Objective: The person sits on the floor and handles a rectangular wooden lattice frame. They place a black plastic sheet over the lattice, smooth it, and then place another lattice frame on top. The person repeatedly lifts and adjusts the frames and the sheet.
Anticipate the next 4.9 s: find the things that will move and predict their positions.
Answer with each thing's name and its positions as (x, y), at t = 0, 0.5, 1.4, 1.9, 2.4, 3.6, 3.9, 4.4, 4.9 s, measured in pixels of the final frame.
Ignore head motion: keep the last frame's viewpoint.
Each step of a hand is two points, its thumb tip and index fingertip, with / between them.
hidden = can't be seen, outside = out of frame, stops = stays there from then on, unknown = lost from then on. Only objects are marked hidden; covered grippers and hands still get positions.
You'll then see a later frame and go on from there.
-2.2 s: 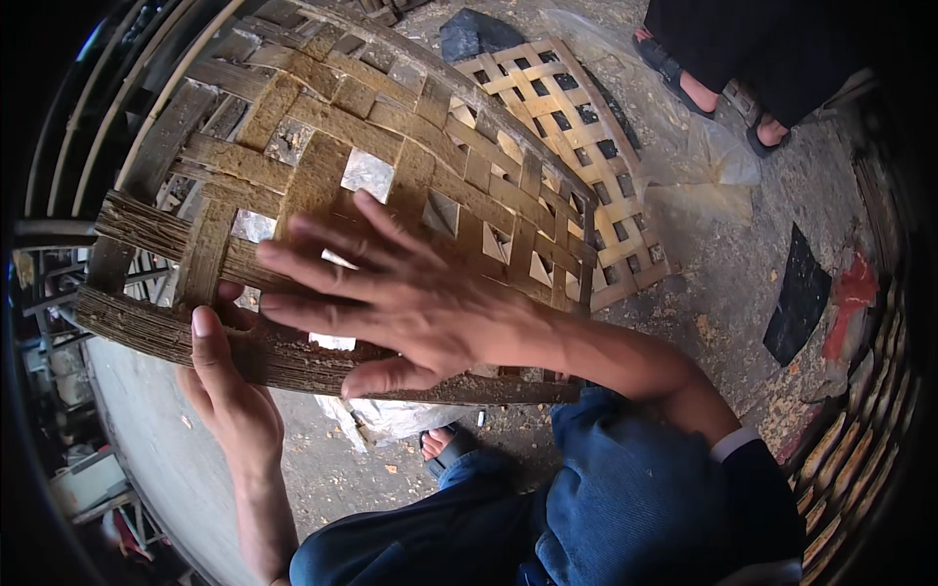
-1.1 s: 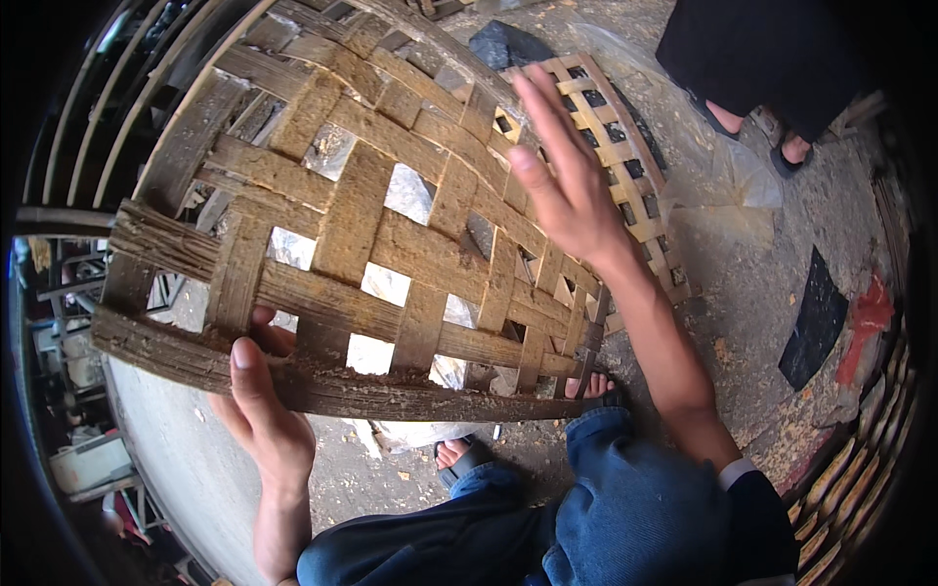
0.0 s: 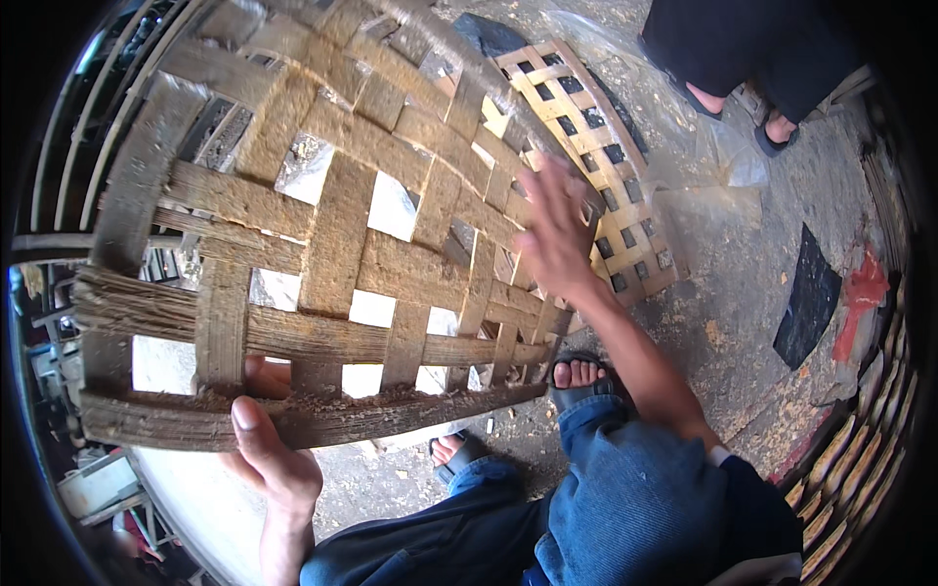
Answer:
woven bamboo lattice frame: (359, 242) (369, 226) (417, 212) (421, 146) (411, 191) (365, 249) (359, 241) (362, 241) (348, 235)
left hand: (231, 399)/(240, 354) (206, 386)/(218, 333) (156, 296)/(185, 238) (146, 224)/(123, 170) (187, 266)/(208, 234) (233, 335)/(242, 297) (240, 364)/(242, 315) (248, 401)/(249, 338) (258, 389)/(254, 340)
right hand: (522, 235)/(531, 177) (277, 419)/(181, 304) (466, 383)/(420, 310) (705, 84)/(678, 39) (455, 206)/(462, 101) (572, 121)/(579, 84) (410, 51)/(413, 3) (390, 43)/(418, 21) (582, 12)/(574, 8)

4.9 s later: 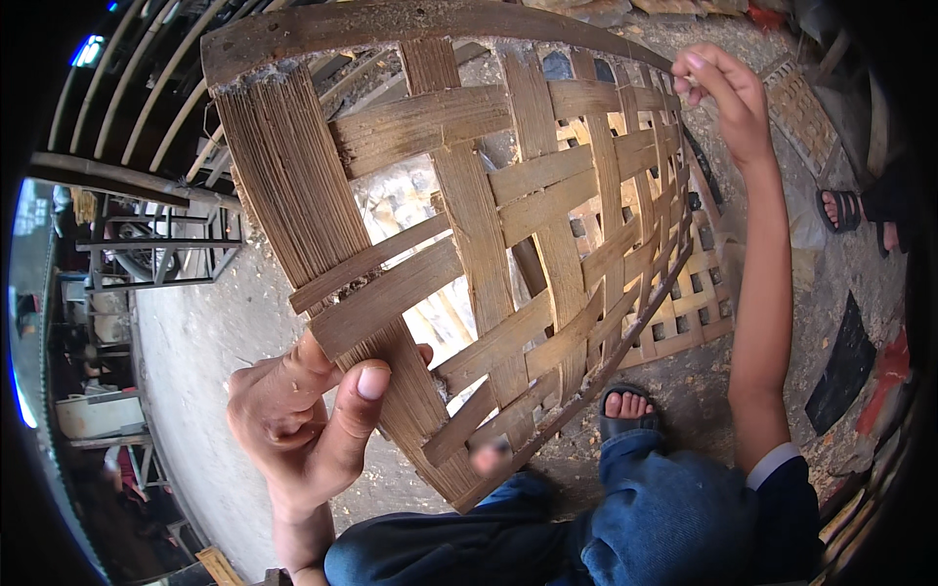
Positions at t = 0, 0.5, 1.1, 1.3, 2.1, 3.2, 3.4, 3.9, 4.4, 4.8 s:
woven bamboo lattice frame: (506, 227) (532, 214) (526, 214) (515, 211) (521, 253) (490, 262) (473, 268) (480, 248) (506, 246) (517, 226)
left hand: (383, 354)/(376, 307) (380, 351)/(366, 280) (386, 353)/(370, 291) (389, 347)/(377, 286) (341, 314)/(339, 277) (338, 283)/(342, 259) (345, 312)/(347, 288) (351, 292)/(353, 267) (369, 329)/(373, 321) (346, 335)/(322, 277)
right hand: (690, 67)/(682, 61) (627, 44)/(640, 16) (627, 15)/(629, 5) (720, 90)/(719, 79) (670, 189)/(679, 174) (455, 303)/(402, 162) (449, 271)/(410, 178) (572, 125)/(572, 83) (639, 97)/(642, 90) (471, 259)/(410, 133)

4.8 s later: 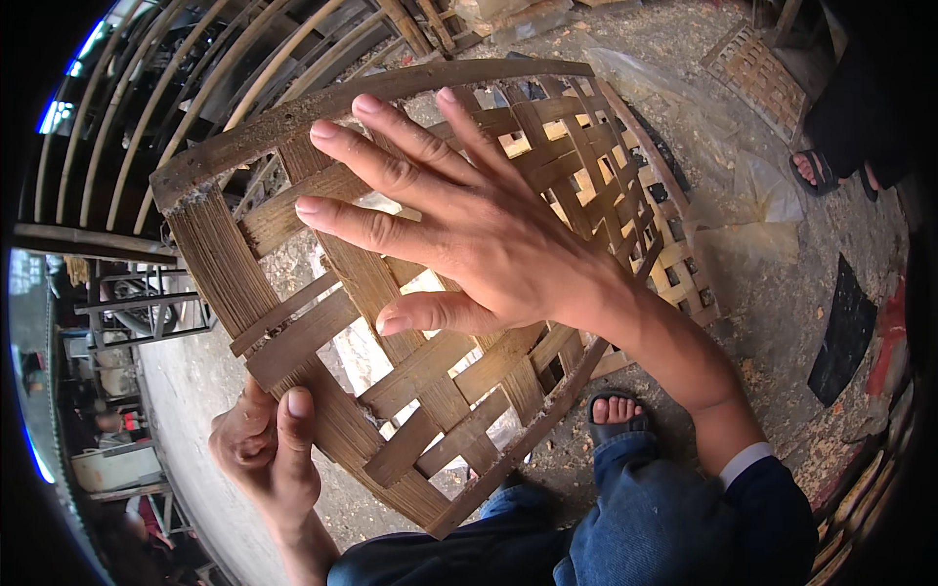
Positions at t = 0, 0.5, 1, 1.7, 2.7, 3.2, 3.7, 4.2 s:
woven bamboo lattice frame: (447, 264) (465, 257) (471, 265) (463, 294) (470, 268) (478, 245) (496, 279) (503, 289)
left hand: (301, 384)/(280, 333) (289, 378)/(278, 328) (311, 394)/(299, 343) (297, 345)/(305, 322) (241, 302)/(277, 270) (262, 309)/(282, 288) (332, 301)/(345, 332) (338, 313)/(330, 354)
right hand: (399, 306)/(331, 197) (592, 112)/(600, 78) (654, 106)/(643, 99) (626, 189)/(637, 166) (661, 209)/(652, 181) (628, 31)/outside (408, 383)/(377, 297) (637, 201)/(647, 158)

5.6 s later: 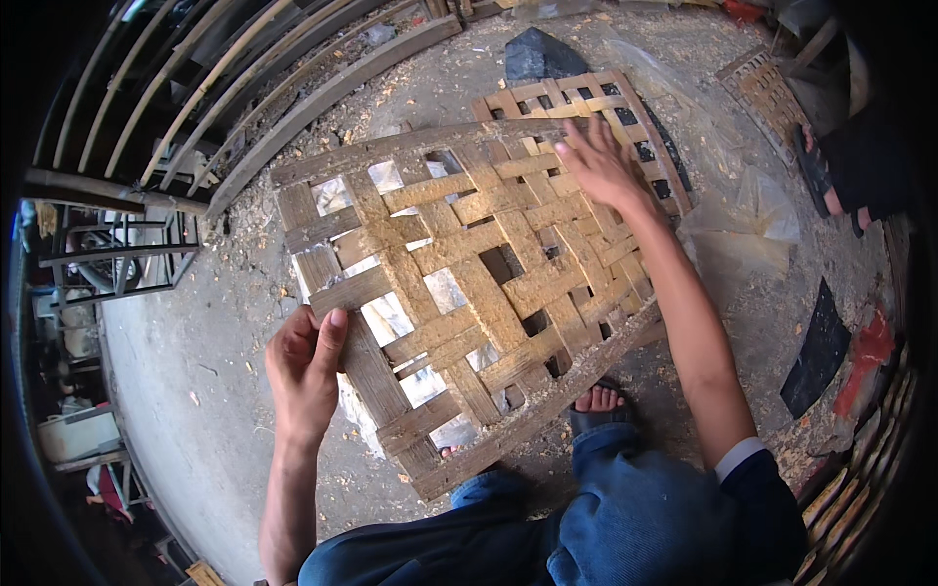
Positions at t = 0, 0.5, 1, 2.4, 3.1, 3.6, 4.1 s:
woven bamboo lattice frame: (476, 278) (505, 268) (492, 262) (457, 235) (378, 266) (389, 283) (386, 289)
left hand: (335, 308)/(336, 339) (326, 294)/(335, 315) (320, 286)/(327, 313) (361, 384)/(369, 390) (446, 443)/(467, 450) (461, 442)/(484, 451) (464, 441)/(484, 445)
right hand: (560, 150)/(574, 124) (397, 245)/(380, 169) (631, 197)/(647, 175) (598, 85)/(608, 86) (338, 142)/(328, 128) (339, 172)/(326, 162) (373, 163)/(355, 146)

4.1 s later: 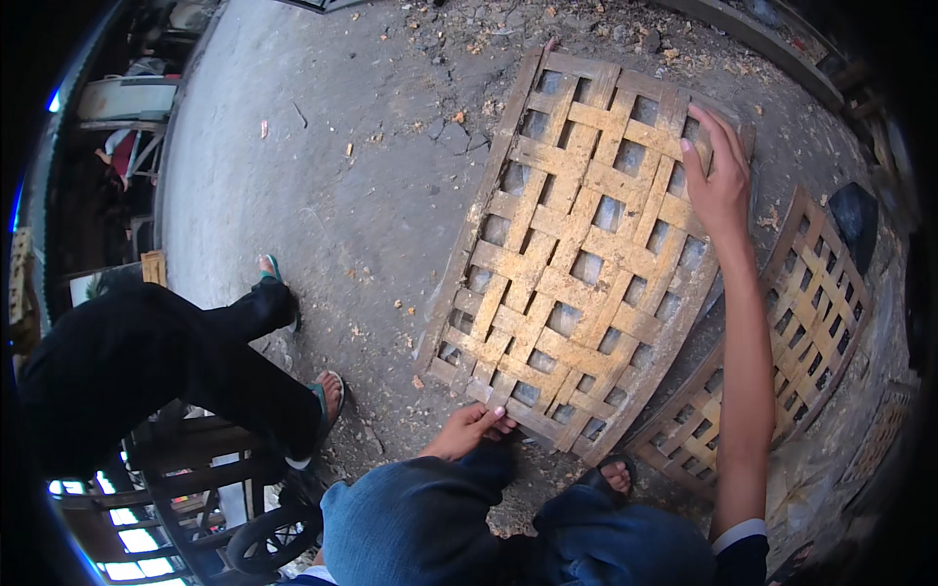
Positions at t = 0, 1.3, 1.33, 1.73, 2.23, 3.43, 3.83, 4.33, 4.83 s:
woven bamboo lattice frame: (579, 256) (580, 268) (585, 267) (585, 255) (585, 250) (571, 293) (569, 303) (571, 299) (572, 294)
left hand: (498, 408)/(508, 421) (462, 379)/(418, 307) (464, 381)/(421, 306) (461, 370)/(427, 297) (456, 361)/(425, 293) (430, 298)/(440, 297) (433, 295)/(437, 300) (442, 300)/(439, 290) (442, 294)/(440, 280)
right hand: (690, 142)/(693, 107) (571, 449)/(646, 398) (572, 447)/(647, 397) (572, 436)/(627, 404) (573, 433)/(610, 399) (652, 404)/(651, 385) (642, 405)/(640, 401) (616, 416)/(653, 387) (623, 403)/(667, 374)

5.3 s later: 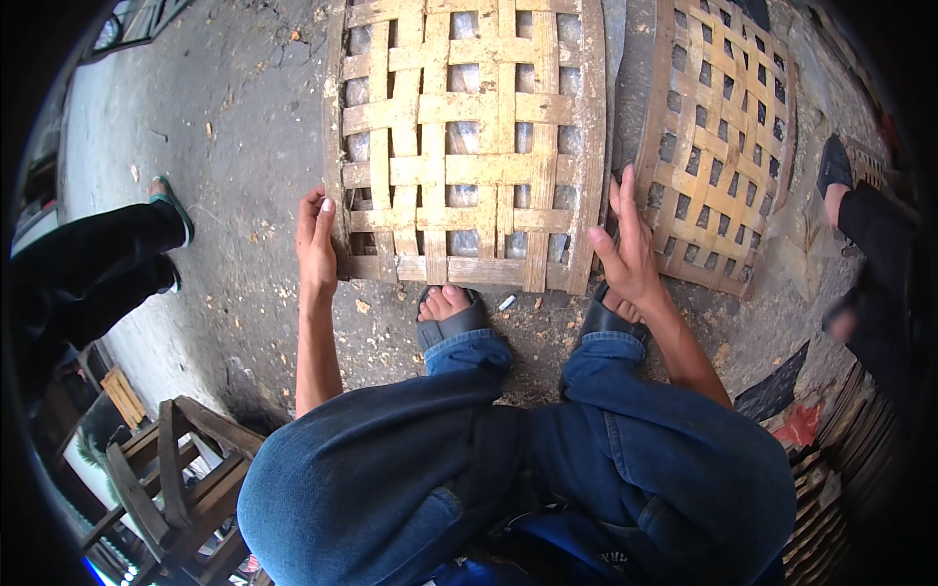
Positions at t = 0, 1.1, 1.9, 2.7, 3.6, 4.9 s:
woven bamboo lattice frame: (463, 132) (463, 131) (462, 106) (460, 74) stops
translucent white plastic sheet: (466, 138) (463, 137) (466, 114) (465, 99) (478, 95) (473, 103)
left hand: (325, 201)/(328, 188) (356, 233)/(311, 194) (370, 267)/(348, 231) (366, 249)/(343, 214) (378, 238)/(348, 209) (335, 161)/(315, 146)
right hand: (589, 228)/(633, 168) (551, 281)/(606, 199) (564, 274)/(587, 217) (562, 263)/(599, 203) (580, 251)/(614, 201) (602, 193)/(617, 182)

